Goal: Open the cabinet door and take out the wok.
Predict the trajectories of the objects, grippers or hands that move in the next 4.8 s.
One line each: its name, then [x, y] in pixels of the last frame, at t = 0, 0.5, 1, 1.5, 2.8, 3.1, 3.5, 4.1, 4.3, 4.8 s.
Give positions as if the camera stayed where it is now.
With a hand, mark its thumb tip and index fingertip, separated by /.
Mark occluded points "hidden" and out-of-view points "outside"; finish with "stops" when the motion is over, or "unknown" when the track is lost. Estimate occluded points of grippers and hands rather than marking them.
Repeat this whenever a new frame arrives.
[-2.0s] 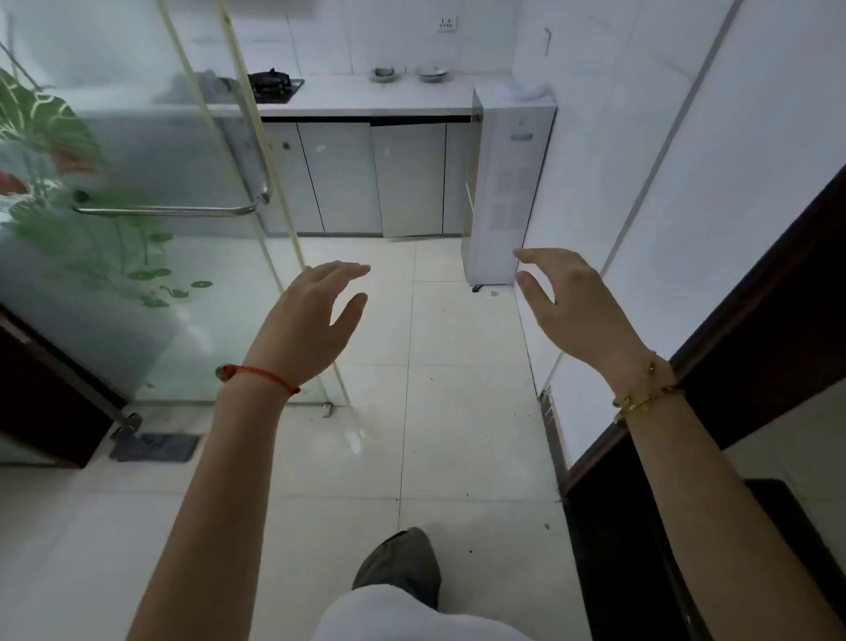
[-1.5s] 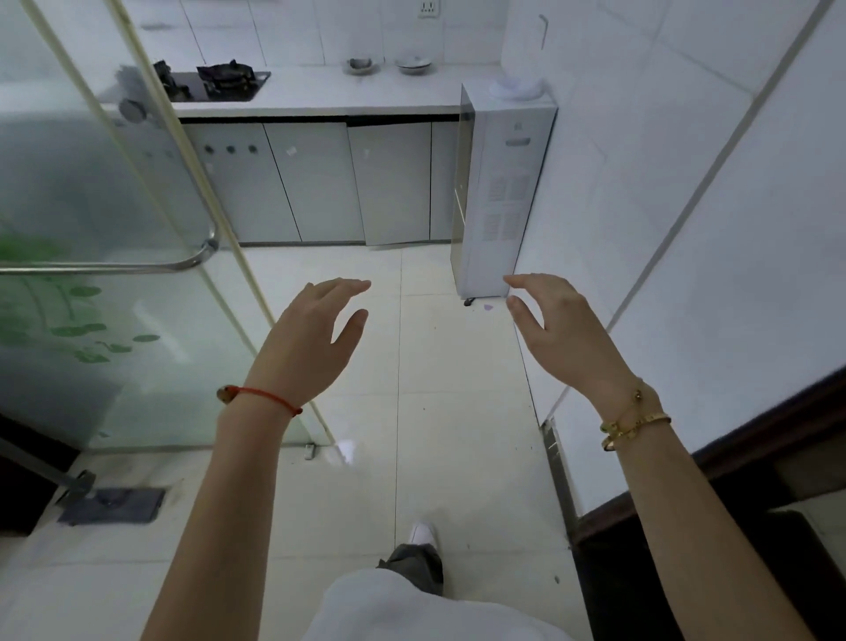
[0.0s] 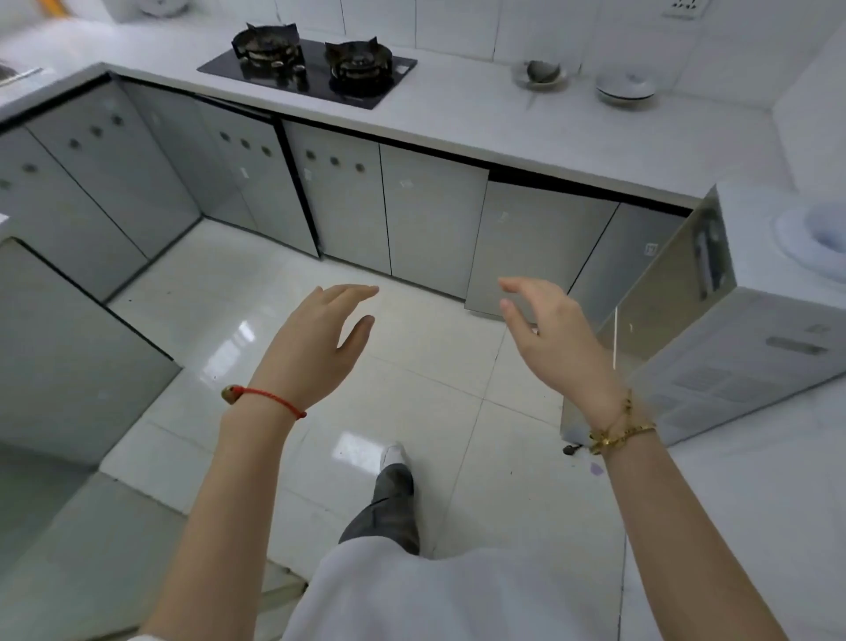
grey cabinet door with black frame: [531, 248] [531, 248] [531, 248] [531, 248] [531, 248] [531, 248] [545, 248] [543, 259] [547, 260] [539, 269]
left hand: [366, 320]/[374, 292] [352, 153]/[361, 141] [384, 105]/[393, 98] [428, 86]/[437, 81] [476, 165]/[480, 162] [482, 170]/[488, 166] [477, 173]/[490, 169] [477, 196]/[489, 189] [480, 205]/[491, 199] [486, 226]/[497, 215]
right hand: [506, 302]/[501, 282] [440, 149]/[441, 146] [456, 115]/[459, 115] [489, 103]/[492, 103] [499, 169]/[496, 185] [499, 169]/[494, 167] [496, 171]/[493, 169] [494, 190]/[495, 202] [496, 198]/[498, 208] [502, 212]/[505, 223]

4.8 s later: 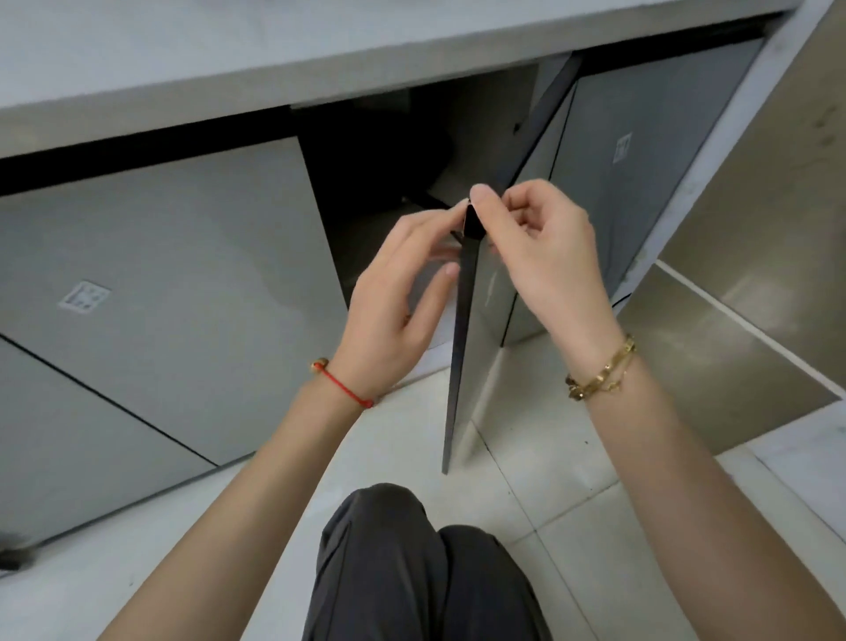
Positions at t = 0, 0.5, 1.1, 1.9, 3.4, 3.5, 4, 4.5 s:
grey cabinet door with black frame: [500, 284] [554, 315] [576, 310] [606, 290] [610, 289] [610, 290] [640, 269] [640, 269]
left hand: [450, 261]/[461, 207] [617, 309]/[641, 240] [747, 345]/[774, 249] [776, 311]/[800, 237] [756, 309]/[781, 235] [733, 310]/[755, 237] [560, 289]/[575, 243] [423, 244]/[411, 224]
right hand: [477, 185]/[489, 220] [668, 225]/[675, 201] [814, 229]/[806, 196] outside outside outside [640, 227]/[638, 201] [473, 217]/[477, 204]

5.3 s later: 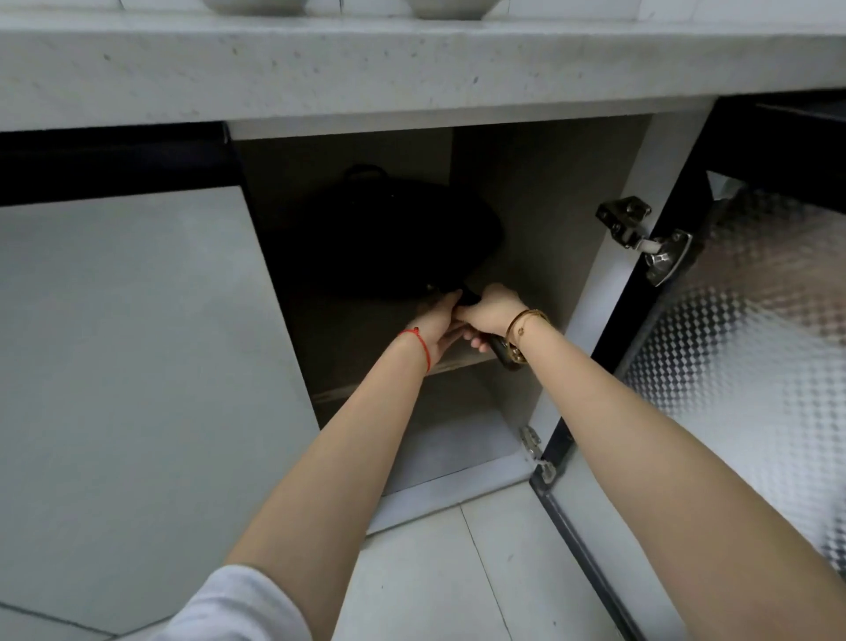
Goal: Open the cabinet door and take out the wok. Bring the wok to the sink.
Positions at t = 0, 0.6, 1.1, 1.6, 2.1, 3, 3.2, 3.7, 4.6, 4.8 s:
black wok with long handle: [390, 238] [402, 250] [450, 334] [488, 428] [538, 439] hidden hidden hidden hidden hidden
left hand: [460, 296]/[467, 301] [469, 325]/[473, 327] [524, 458]/[532, 462] [570, 634]/[556, 614] outside unknown
right hand: [456, 312]/[464, 327] [468, 347]/[471, 349] [510, 487]/[511, 505] outside outside unknown

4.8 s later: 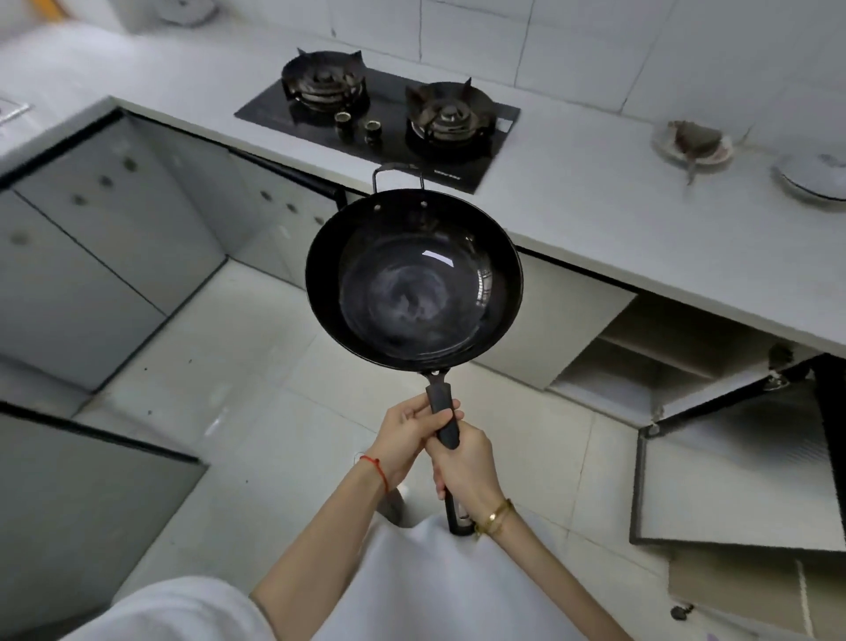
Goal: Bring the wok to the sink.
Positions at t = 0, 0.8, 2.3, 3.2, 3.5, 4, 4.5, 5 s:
black wok with long handle: [414, 279] [171, 169] [104, 2] [156, 8] [164, 12] [170, 15] stops
left hand: [450, 416]/[455, 401] [256, 262]/[262, 259] [133, 78]/[142, 79] [142, 71]/[157, 76] [149, 77]/[164, 81] stops
right hand: [429, 432]/[434, 450] [245, 279]/[251, 286] [119, 84]/[119, 93] [134, 78]/[135, 86] [139, 81]/[140, 87] [145, 85]/[146, 93] stops

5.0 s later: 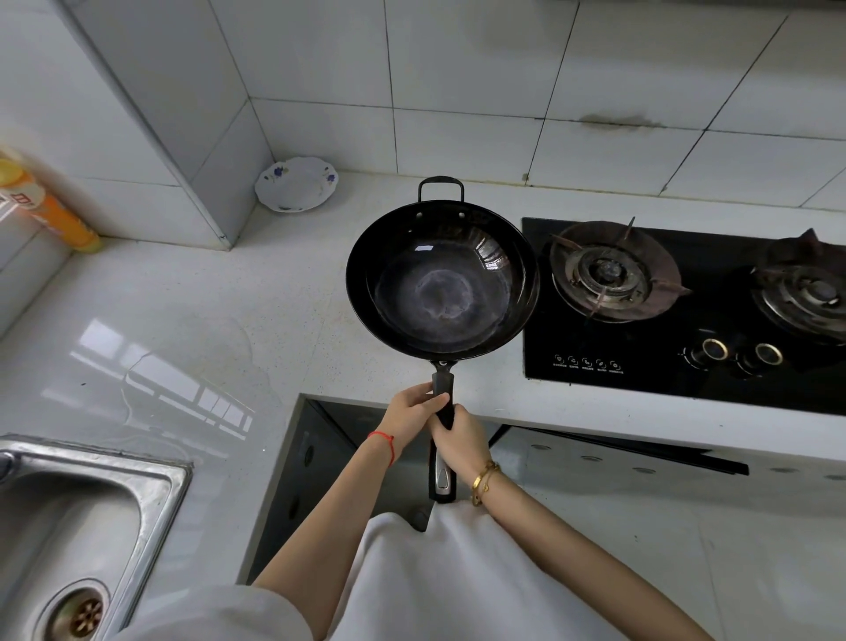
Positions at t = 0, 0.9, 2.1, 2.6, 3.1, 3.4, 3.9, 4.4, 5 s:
black wok with long handle: [443, 280] [448, 283] [442, 279] [440, 277] [403, 261] [352, 302] [255, 450] outside outside
left hand: [446, 397]/[441, 386] [409, 400]/[407, 388] [448, 377]/[449, 389] [457, 389]/[461, 396] [451, 380]/[455, 387] [437, 406]/[442, 415] [397, 496]/[407, 500] [310, 589]/[326, 588] outside
right hand: [431, 410]/[436, 422] [504, 401]/[505, 403] [432, 407]/[437, 419] [432, 399]/[430, 403] [431, 401]/[428, 397] [423, 436]/[417, 437] [395, 537]/[390, 542] [326, 628]/outside outside

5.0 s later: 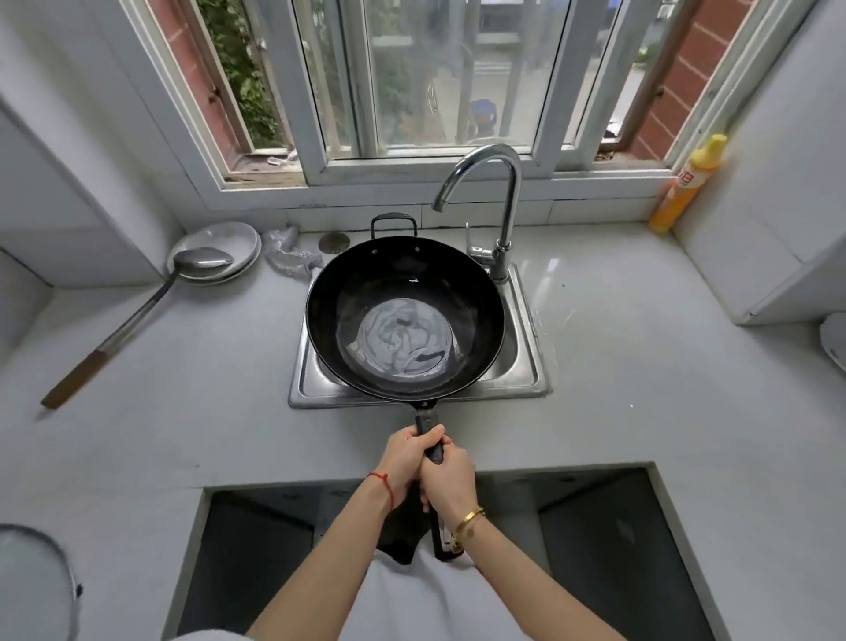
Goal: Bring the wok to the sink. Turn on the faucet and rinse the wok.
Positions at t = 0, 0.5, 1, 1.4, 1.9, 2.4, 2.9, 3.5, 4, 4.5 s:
left hand: [443, 429]/[447, 437] [429, 406]/[433, 412] [429, 408]/[435, 418] [433, 411]/[438, 420] [431, 413]/[434, 418] [431, 415]/[432, 418] [428, 414]/[431, 418] [431, 412]/[435, 418] [424, 416]/[432, 426] [436, 411]/[443, 418]
right hand: [424, 448]/[421, 455] [409, 422]/[405, 426] [411, 428]/[408, 425] [410, 429]/[414, 440] [483, 280]/[477, 279] [469, 246]/[469, 230] [460, 250]/[458, 229] [462, 335]/[464, 349] [409, 439]/[406, 443] [421, 426]/[415, 436]

